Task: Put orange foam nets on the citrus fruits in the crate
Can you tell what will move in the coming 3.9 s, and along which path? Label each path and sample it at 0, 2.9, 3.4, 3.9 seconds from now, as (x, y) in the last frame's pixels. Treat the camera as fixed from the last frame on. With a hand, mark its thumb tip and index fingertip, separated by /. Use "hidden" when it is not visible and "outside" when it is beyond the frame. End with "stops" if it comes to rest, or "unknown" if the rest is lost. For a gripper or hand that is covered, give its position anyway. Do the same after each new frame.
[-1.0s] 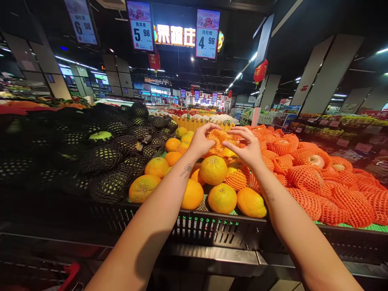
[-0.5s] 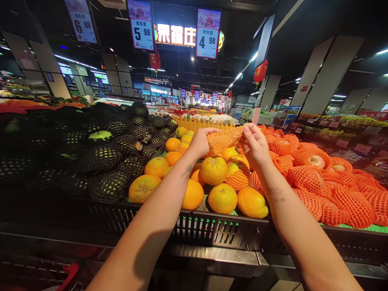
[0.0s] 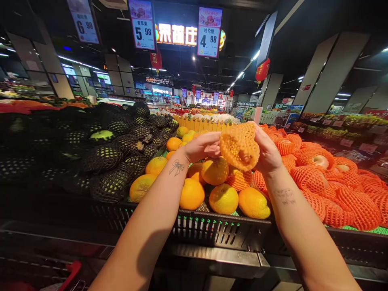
orange foam net: (239, 146) (209, 168) (216, 168) (215, 158)
yellow-orange citrus fruit: (215, 171) (215, 170) (223, 168) (220, 158)
left hand: (225, 132)/(226, 138) (204, 167)/(209, 167) (224, 152)/(213, 159) (223, 141)/(216, 143)
right hand: (251, 127)/(239, 129) (218, 180)/(212, 156) (228, 176)/(224, 160) (226, 166)/(226, 153)

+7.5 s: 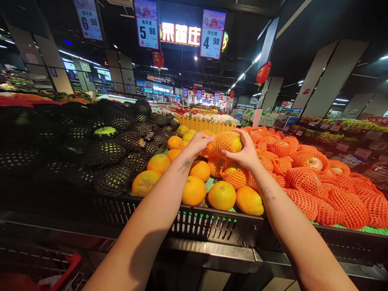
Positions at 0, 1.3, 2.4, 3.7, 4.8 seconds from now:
orange foam net: (225, 143) (177, 116) hidden hidden hidden
yellow-orange citrus fruit: (229, 144) (177, 114) hidden hidden hidden
orange foam net: (209, 149) (209, 149) (226, 141) (219, 144) (233, 144)
left hand: (216, 139)/(210, 144) (192, 122)/(169, 115) (209, 157)/(191, 144) (222, 145)/(218, 144) (229, 143)/(232, 137)
right hand: (222, 151)/(231, 133) (221, 139)/(216, 142) (235, 139)/(235, 141) (231, 141)/(237, 138) (233, 141)/(228, 140)

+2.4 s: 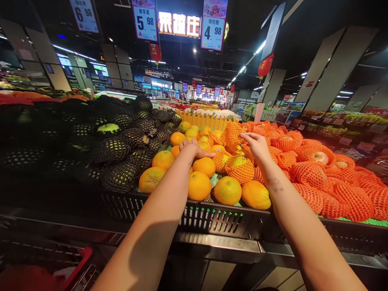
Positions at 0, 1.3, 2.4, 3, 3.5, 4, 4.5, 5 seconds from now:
orange foam net: (234, 136) (228, 139) (244, 139) (245, 137) (237, 139) (237, 140) (262, 131) (248, 157)
orange citrus fruit: (204, 167) (204, 167) (204, 167) (204, 167) (207, 165) (209, 164) (231, 140) (230, 132)
left hand: (213, 153)/(194, 140) (226, 141)/(222, 140) (235, 138)/(238, 132) (217, 170)/(213, 162) (212, 179)/(217, 166) (209, 173)/(212, 158) (230, 139)/(232, 128) (233, 134)/(222, 119)
right hand: (240, 134)/(239, 136) (237, 137)/(242, 133) (238, 137)/(233, 136) (250, 126)/(252, 133) (245, 129)/(248, 132) (244, 129)/(247, 133) (281, 118)/(262, 125) (244, 125)/(230, 131)

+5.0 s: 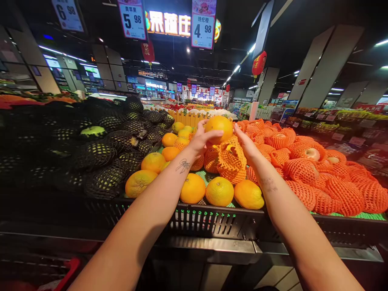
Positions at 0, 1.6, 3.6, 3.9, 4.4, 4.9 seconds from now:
orange foam net: (231, 156) (232, 146) (227, 137) (231, 137) (228, 137) (227, 138)
orange citrus fruit: (218, 130) (220, 145) stops
left hand: (222, 132)/(213, 118) (218, 145)/(231, 135) (217, 136)/(214, 138) (218, 137)/(214, 140) (215, 136)/(210, 140) (220, 137)/(217, 141)
right hand: (234, 123)/(221, 130) (232, 126)/(231, 125) (228, 140)/(233, 140) (228, 141)/(232, 140) (229, 138)/(231, 135) (228, 146)/(228, 140)

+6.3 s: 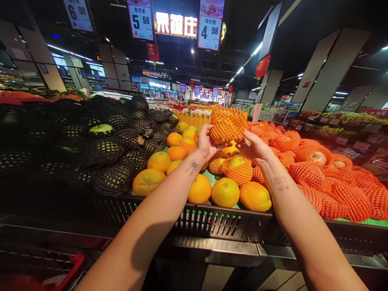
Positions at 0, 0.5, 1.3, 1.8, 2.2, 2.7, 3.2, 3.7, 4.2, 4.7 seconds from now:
orange foam net: (229, 124) (235, 134) (234, 142) (234, 145) (231, 146) (230, 145) (241, 135) (236, 133) (235, 136) (185, 106)
orange citrus fruit: (227, 128) (233, 136) (234, 144) (234, 146) (231, 147) (231, 146) (242, 135) (237, 135) (234, 136) (183, 106)
right hand: (240, 133)/(238, 131) (241, 133)/(241, 136) (237, 137)/(232, 137) (231, 145)/(231, 141) (229, 148)/(234, 139) (226, 144)/(232, 138) (242, 128)/(240, 130) (241, 130)/(240, 126) (239, 134)/(230, 128) (230, 211)/(217, 185)

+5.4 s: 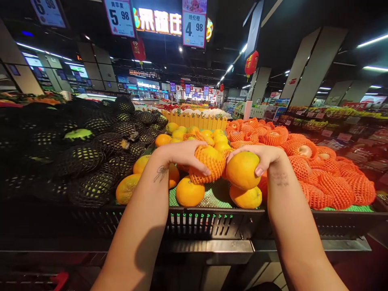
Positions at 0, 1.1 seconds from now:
orange foam net: (208, 164) (218, 191)
orange citrus fruit: (209, 162) (218, 190)
greenish-yellow citrus fruit: (244, 170) (251, 161)
left hand: (209, 172)/(213, 154) (201, 200)/(221, 175)
right hand: (257, 176)/(230, 163) (260, 159)/(238, 151)

